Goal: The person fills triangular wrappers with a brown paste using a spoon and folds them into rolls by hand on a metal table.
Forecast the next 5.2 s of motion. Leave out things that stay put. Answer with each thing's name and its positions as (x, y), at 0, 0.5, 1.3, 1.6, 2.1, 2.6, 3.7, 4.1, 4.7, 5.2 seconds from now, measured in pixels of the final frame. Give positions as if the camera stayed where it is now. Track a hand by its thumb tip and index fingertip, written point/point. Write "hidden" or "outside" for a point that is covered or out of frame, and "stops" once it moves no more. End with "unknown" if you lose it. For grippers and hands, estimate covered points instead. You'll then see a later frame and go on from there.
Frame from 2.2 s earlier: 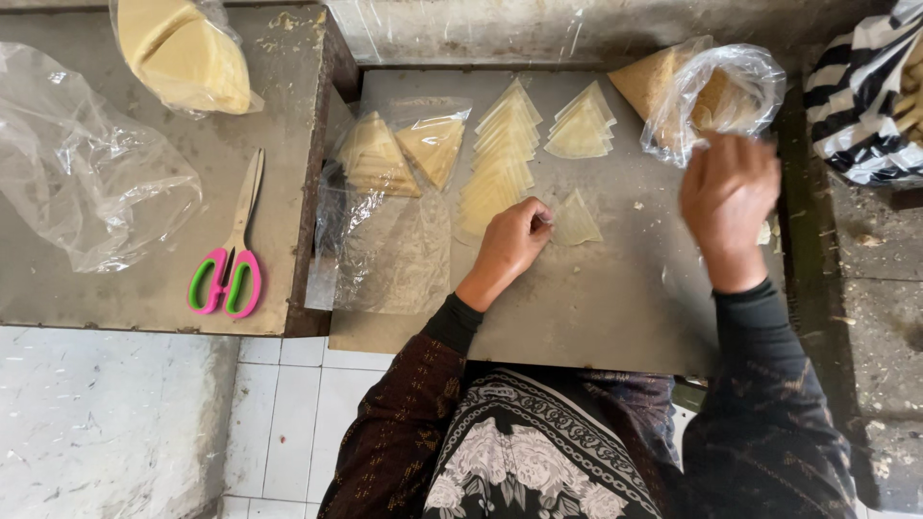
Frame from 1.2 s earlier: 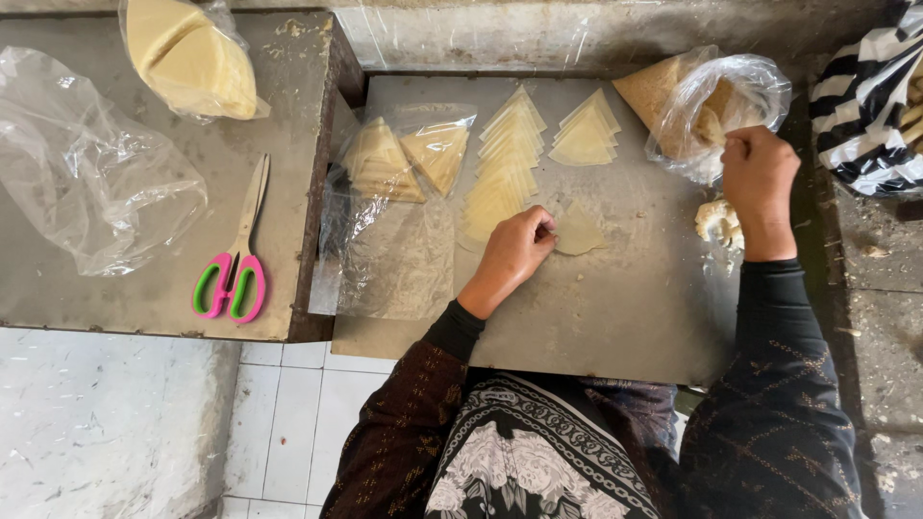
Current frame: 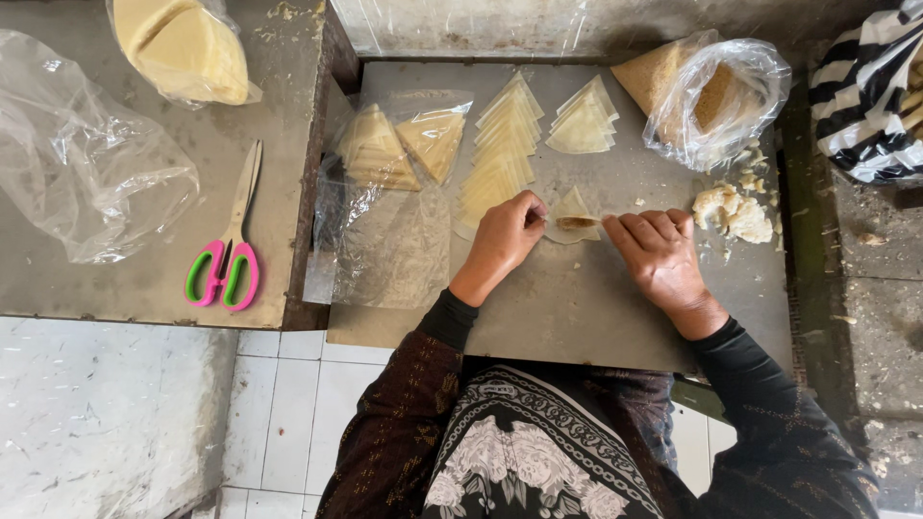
small plastic spoon: (586, 221) (583, 221) (735, 120) (708, 128) stops
left hand: (542, 220)/(538, 210) (541, 219)/(539, 210) (547, 215)/(545, 206) (552, 220)/(549, 209) (555, 225)/(553, 211) (556, 227)/(556, 211) (559, 239)/(558, 226) (564, 237)/(558, 231) (559, 227)/(556, 219) (559, 230)/(557, 225)
right hand: (625, 238)/(610, 216) (622, 243)/(606, 216) (760, 133)/(757, 131) (645, 205)/(644, 191) (606, 236)/(597, 225) (588, 229)/(580, 218) (574, 237)/(573, 221) (579, 239)/(574, 228) (583, 240)/(575, 231) (575, 239)/(575, 223)

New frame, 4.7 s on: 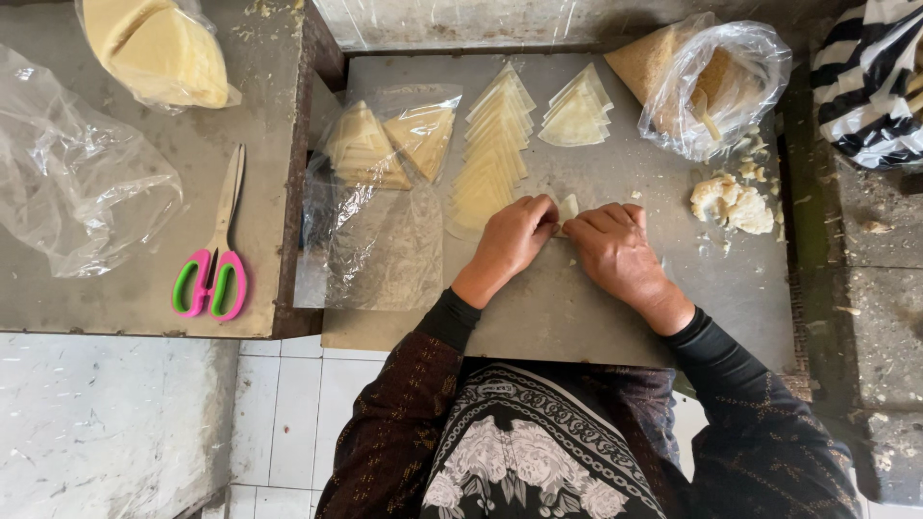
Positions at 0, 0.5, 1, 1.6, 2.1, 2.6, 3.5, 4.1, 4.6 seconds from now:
triangular pastry wrapper: (565, 215) (564, 215) (563, 211) (562, 209) (559, 198) (562, 191) hidden hidden hidden
triangular pastry wrapper: (573, 124) (573, 124) (573, 124) (573, 124) (573, 124) (573, 124) (573, 124) (567, 112) (595, 109)
left hand: (554, 224)/(551, 216) (554, 227)/(552, 222) (554, 219)/(550, 215) (556, 215)/(549, 212) (548, 199)/(547, 191) (544, 194)/(542, 185) (547, 201)/(545, 192) stops
right hand: (578, 237)/(570, 228) (571, 236)/(571, 220) (571, 226)/(569, 218) (581, 226)/(571, 211) (582, 218)/(575, 178) (581, 203)/(568, 176) unknown

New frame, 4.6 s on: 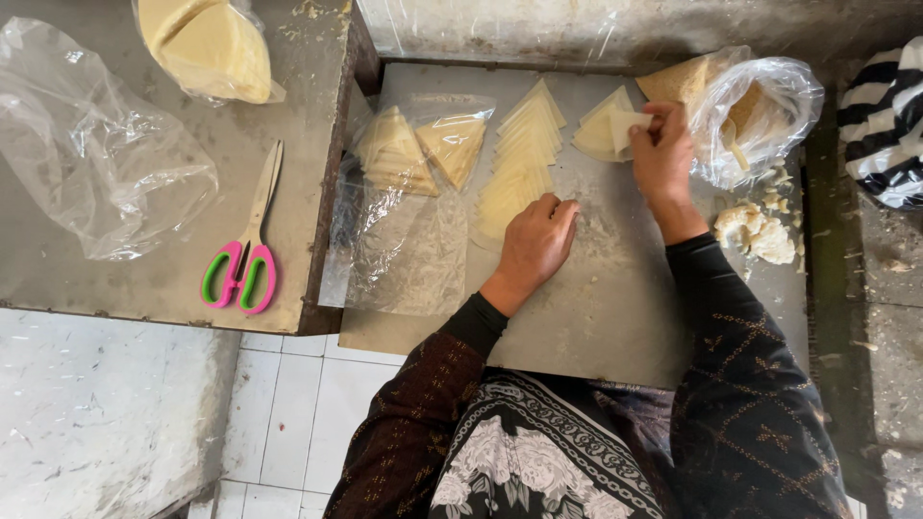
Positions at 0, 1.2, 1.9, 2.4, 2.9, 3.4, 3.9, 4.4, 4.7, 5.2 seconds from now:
small plastic spoon: (736, 147) (736, 147) (737, 134) (773, 132) (654, 220) (614, 240) (613, 237) (770, 147) (748, 134) (739, 154)
triangular pastry wrapper: (627, 128) (603, 236) stops
left hand: (576, 217)/(575, 209) (582, 235)/(574, 219) (576, 245)/(569, 234) (574, 245)/(566, 235) (571, 244)/(564, 232) (572, 244)/(564, 233) (572, 243)/(564, 232) (572, 232)/(566, 224) (574, 231)/(569, 224) (578, 240)/(574, 227)
right hand: (637, 129)/(648, 108) (682, 196)/(689, 191) (762, 148)/(758, 158) (805, 158)/(796, 154) (700, 232)/(695, 226) (656, 253)/(652, 245) (657, 249)/(656, 242) (816, 178)/(807, 176) (791, 140)/(800, 127) (628, 259)/(626, 248)

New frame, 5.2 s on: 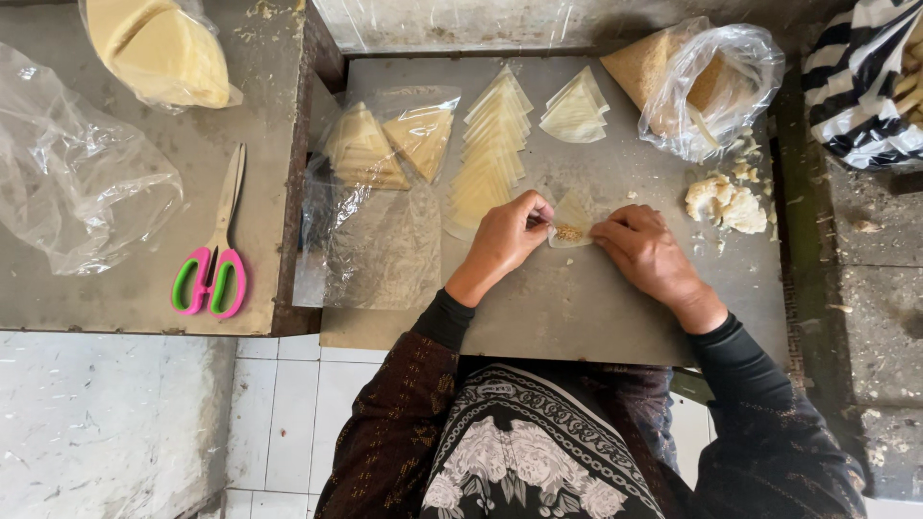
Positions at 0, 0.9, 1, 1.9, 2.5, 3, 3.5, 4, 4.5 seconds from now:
left hand: (550, 227)/(545, 214) (552, 233)/(550, 216) (552, 233)/(550, 216) (561, 247)/(559, 229) (560, 250)/(561, 229) (556, 231)/(557, 223) (559, 237)/(556, 228) (557, 229)/(554, 224) (559, 223)/(555, 217)
right hand: (600, 242)/(596, 231) (577, 238)/(578, 224) (577, 239)/(577, 224) (583, 248)/(573, 231) (585, 246)/(573, 228) (578, 238)/(574, 226) (572, 242)/(571, 232) (569, 237)/(570, 231) (573, 232)/(573, 226)

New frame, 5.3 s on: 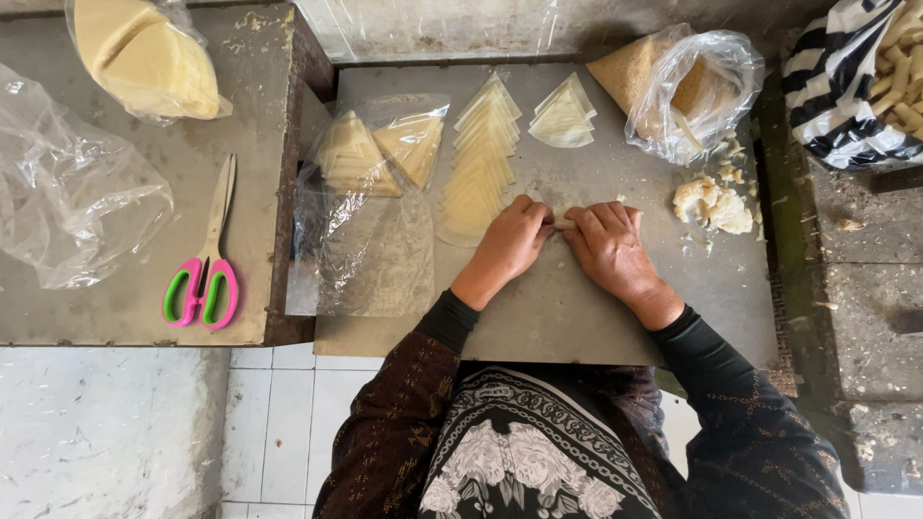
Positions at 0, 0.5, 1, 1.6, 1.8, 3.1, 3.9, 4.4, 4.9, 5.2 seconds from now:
triangular pastry wrapper: (561, 123) (561, 123) (561, 123) (561, 123) (561, 123) (553, 111) (554, 108) (556, 112) (603, 117) (611, 170)
left hand: (550, 227)/(545, 221) (549, 235)/(542, 231) (540, 212)/(540, 199) (549, 217)/(546, 209) (554, 214)/(548, 205) (554, 216)/(549, 202) (554, 216)/(549, 203) (554, 216)/(548, 206) (557, 218)/(554, 204) (541, 209)/(548, 204)
right hand: (569, 231)/(570, 217) (576, 247)/(569, 232) (581, 224)/(563, 187) (565, 219)/(562, 202) (568, 215)/(565, 202) (546, 156)/(534, 140) (539, 138)/(545, 135) (575, 104)/(579, 107) (631, 97)/(629, 103) (610, 157)/(611, 157)

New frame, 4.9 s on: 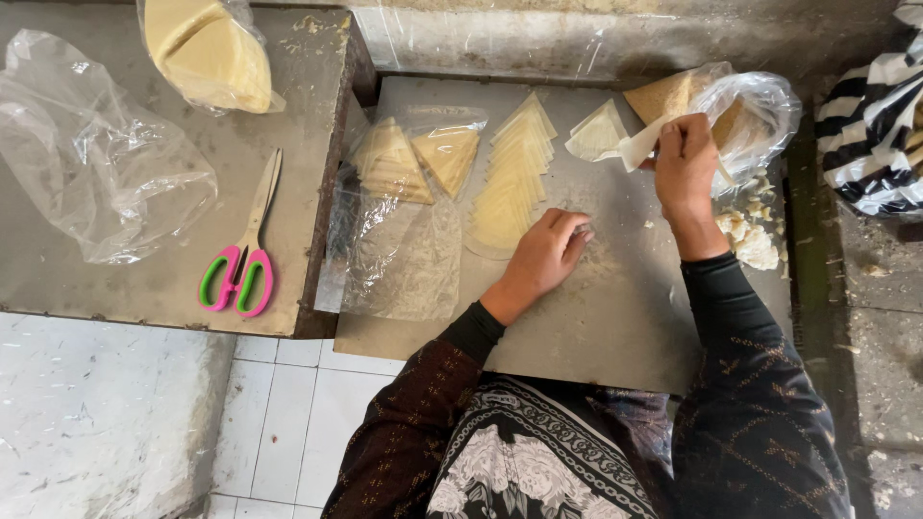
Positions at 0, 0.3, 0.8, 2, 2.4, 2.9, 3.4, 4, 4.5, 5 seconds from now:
small plastic spoon: (723, 169) (723, 169) (723, 169) (727, 146) (753, 143) (623, 231) (610, 236) (612, 233) (748, 155) (732, 143)
triangular pastry wrapper: (642, 143) (648, 194) (600, 235) stops
left hand: (589, 237)/(586, 222) (572, 226)/(579, 222) (583, 234)/(576, 223) (576, 239)/(570, 231) (571, 238)/(566, 230) (569, 237)/(564, 229) (568, 237)/(565, 228) (568, 236)/(564, 230) (571, 230)/(568, 223) (574, 232)/(570, 224)
right hand: (670, 125)/(667, 131) (646, 182)/(647, 181) (655, 205)/(652, 197) (756, 158)/(749, 163) (777, 168)/(771, 165) (661, 237)/(657, 229) (647, 251)/(640, 239) (648, 242)/(647, 234) (786, 176)/(776, 179) (658, 225)/(651, 220)

